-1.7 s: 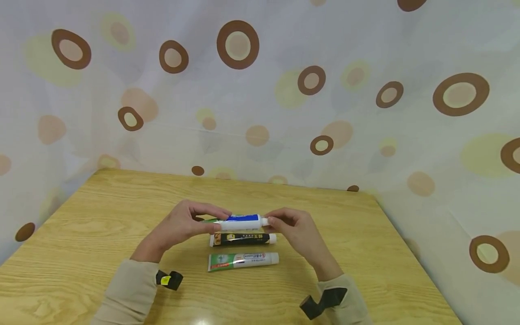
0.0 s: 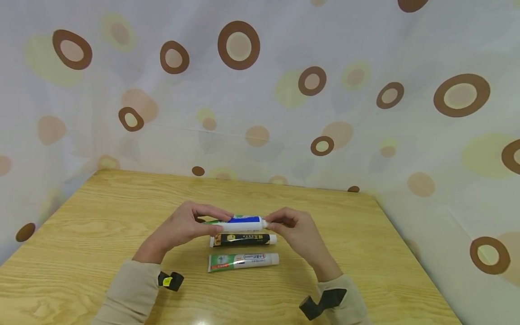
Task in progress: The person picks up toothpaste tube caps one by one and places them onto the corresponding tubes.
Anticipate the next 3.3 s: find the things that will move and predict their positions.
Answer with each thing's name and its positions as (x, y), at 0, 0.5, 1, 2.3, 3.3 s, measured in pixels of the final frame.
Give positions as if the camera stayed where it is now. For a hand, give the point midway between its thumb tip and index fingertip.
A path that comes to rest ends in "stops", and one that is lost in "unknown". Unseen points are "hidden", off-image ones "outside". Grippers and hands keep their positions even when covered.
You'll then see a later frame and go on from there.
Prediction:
blue and white toothpaste tube: (237, 224) (238, 224) (244, 214) (248, 204) (245, 205)
small white toothpaste cap: (265, 224) (267, 222) (273, 213) (275, 206) (271, 205)
left hand: (235, 222) (235, 223) (231, 210) (238, 198) (239, 204)
right hand: (272, 220) (274, 219) (279, 210) (282, 203) (277, 204)

